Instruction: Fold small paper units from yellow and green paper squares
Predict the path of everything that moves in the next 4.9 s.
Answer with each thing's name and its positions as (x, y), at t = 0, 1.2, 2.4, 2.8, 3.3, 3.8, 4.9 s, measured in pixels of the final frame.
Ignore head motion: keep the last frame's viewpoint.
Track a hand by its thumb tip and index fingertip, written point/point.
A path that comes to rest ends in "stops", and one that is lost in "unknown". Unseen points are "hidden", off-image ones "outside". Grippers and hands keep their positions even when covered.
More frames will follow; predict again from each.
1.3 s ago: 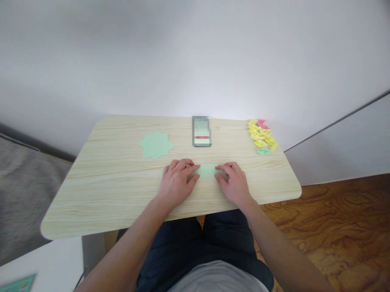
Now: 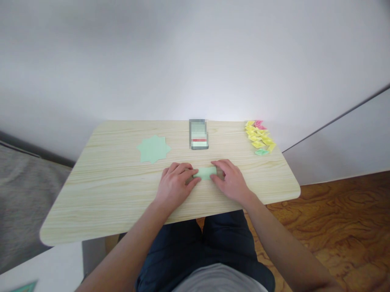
green origami paper: (206, 173) (200, 175) (205, 182) stops
left hand: (198, 178)/(198, 172) (198, 183)/(198, 173) (193, 193)/(203, 191) (193, 192)/(201, 189) (193, 192)/(200, 188) (192, 195)/(202, 184) (193, 196)/(203, 187)
right hand: (213, 176)/(211, 164) (213, 172)/(208, 166) (212, 192)/(208, 191) (207, 180)/(206, 180) (205, 177)/(207, 177) (205, 178)/(206, 177) (207, 177)/(208, 172)

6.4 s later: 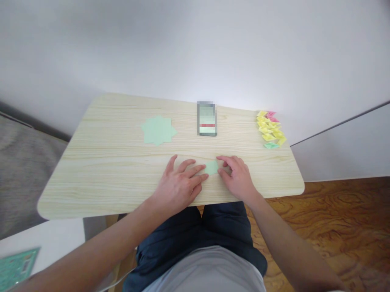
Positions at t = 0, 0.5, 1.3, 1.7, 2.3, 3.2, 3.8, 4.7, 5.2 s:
left hand: (200, 182)/(210, 178) (200, 177)/(209, 170) (207, 173)/(211, 174) (209, 176)/(213, 176) (211, 179)/(214, 179) (208, 183)/(214, 181) (207, 186)/(215, 180) (208, 187)/(214, 181) (209, 187)/(217, 179)
right hand: (222, 169)/(217, 160) (214, 173)/(212, 159) (222, 176)/(216, 175) (224, 178)/(217, 176) (223, 181)/(221, 180) (222, 174)/(224, 175) (221, 174)/(223, 173) (222, 173)/(225, 172) (224, 173)/(226, 171)

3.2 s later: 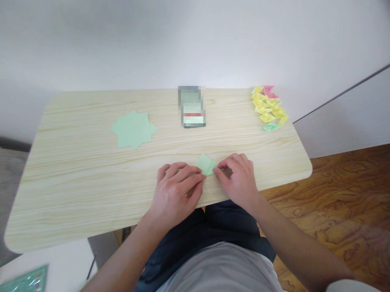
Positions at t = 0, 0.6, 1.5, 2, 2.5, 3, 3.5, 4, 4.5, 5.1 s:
green origami paper: (206, 165) (205, 165) (205, 166) (206, 165) (205, 165) (203, 166) (202, 168) (201, 177) (199, 172) (201, 170)
left hand: (201, 183)/(207, 179) (201, 187)/(208, 178) (202, 187)/(208, 179) (203, 187)/(211, 176) (202, 187)/(211, 178) (198, 186)/(205, 176) (196, 188)/(202, 180) (195, 195)/(202, 185) (195, 183)/(199, 182) (197, 175)/(196, 178)
right hand: (216, 169)/(219, 170) (215, 169)/(218, 169) (216, 168)/(219, 166) (219, 168)/(221, 165) (221, 169)/(216, 169) (213, 172)/(213, 168) (210, 177)/(211, 169) (208, 176)/(203, 174) (207, 177)/(203, 172) (208, 178)/(204, 178)

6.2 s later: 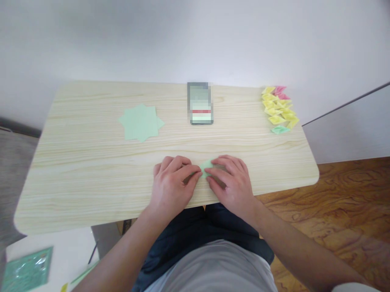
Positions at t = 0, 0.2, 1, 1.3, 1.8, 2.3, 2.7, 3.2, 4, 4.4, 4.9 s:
green origami paper: (206, 169) (205, 169) (206, 171) (206, 171) (205, 169) (205, 170) (205, 170) (204, 168) (206, 170) (203, 152) (195, 130)
left hand: (199, 172)/(200, 172) (197, 173)/(200, 173) (198, 175)/(203, 172) (198, 175)/(203, 172) (197, 175)/(201, 173) (195, 174)/(200, 172) (194, 174)/(200, 171) (195, 173)/(198, 163) (199, 173)/(205, 165) (202, 152)/(199, 144) (195, 132)/(189, 123)
right hand: (210, 178)/(205, 172) (210, 178)/(205, 170) (216, 180)/(206, 169) (210, 178)/(206, 170) (207, 175)/(206, 170) (211, 178)/(207, 170) (212, 175)/(207, 170) (214, 175)/(210, 158) (213, 171)/(209, 166) (208, 156)/(211, 145) (199, 131)/(201, 122)

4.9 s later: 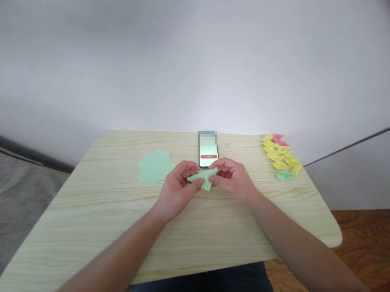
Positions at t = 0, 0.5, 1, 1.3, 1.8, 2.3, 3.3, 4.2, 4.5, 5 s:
left hand: (205, 180)/(200, 171) (207, 183)/(203, 174) (209, 184)/(204, 173) (207, 183)/(204, 174) (207, 184)/(206, 180) (207, 185)/(205, 178) (205, 181)/(202, 175) (205, 180)/(201, 168) (206, 182)/(203, 170) (207, 184)/(202, 174)
right hand: (209, 179)/(210, 170) (211, 181)/(215, 173) (211, 180)/(215, 172) (212, 180)/(216, 173) (212, 182)/(213, 178) (212, 183)/(212, 173) (207, 193)/(216, 187) (214, 182)/(212, 174) (214, 182)/(211, 175) (213, 184)/(212, 178)

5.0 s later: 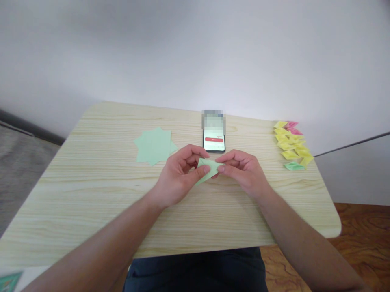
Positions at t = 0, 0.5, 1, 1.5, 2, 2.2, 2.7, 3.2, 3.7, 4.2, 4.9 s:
green origami paper: (210, 169) (209, 169) (209, 170) (210, 172) (211, 176) (212, 179) (210, 177) (210, 170) stops
left hand: (212, 169)/(208, 158) (212, 170)/(209, 159) (212, 171)/(209, 160) (213, 172)/(210, 159) (215, 176)/(213, 160) (216, 179)/(215, 161) (214, 177)/(211, 157) (212, 167)/(209, 152) (209, 163)/(206, 153) (210, 163)/(206, 159) (211, 164)/(207, 161)
right hand: (219, 169)/(218, 163) (217, 170)/(216, 164) (217, 170)/(220, 169) (217, 174)/(219, 177) (215, 175)/(218, 181) (215, 176)/(220, 183) (217, 175)/(222, 188) (218, 169)/(221, 180) (216, 181)/(217, 164) (217, 178)/(216, 169) (215, 179)/(217, 165)

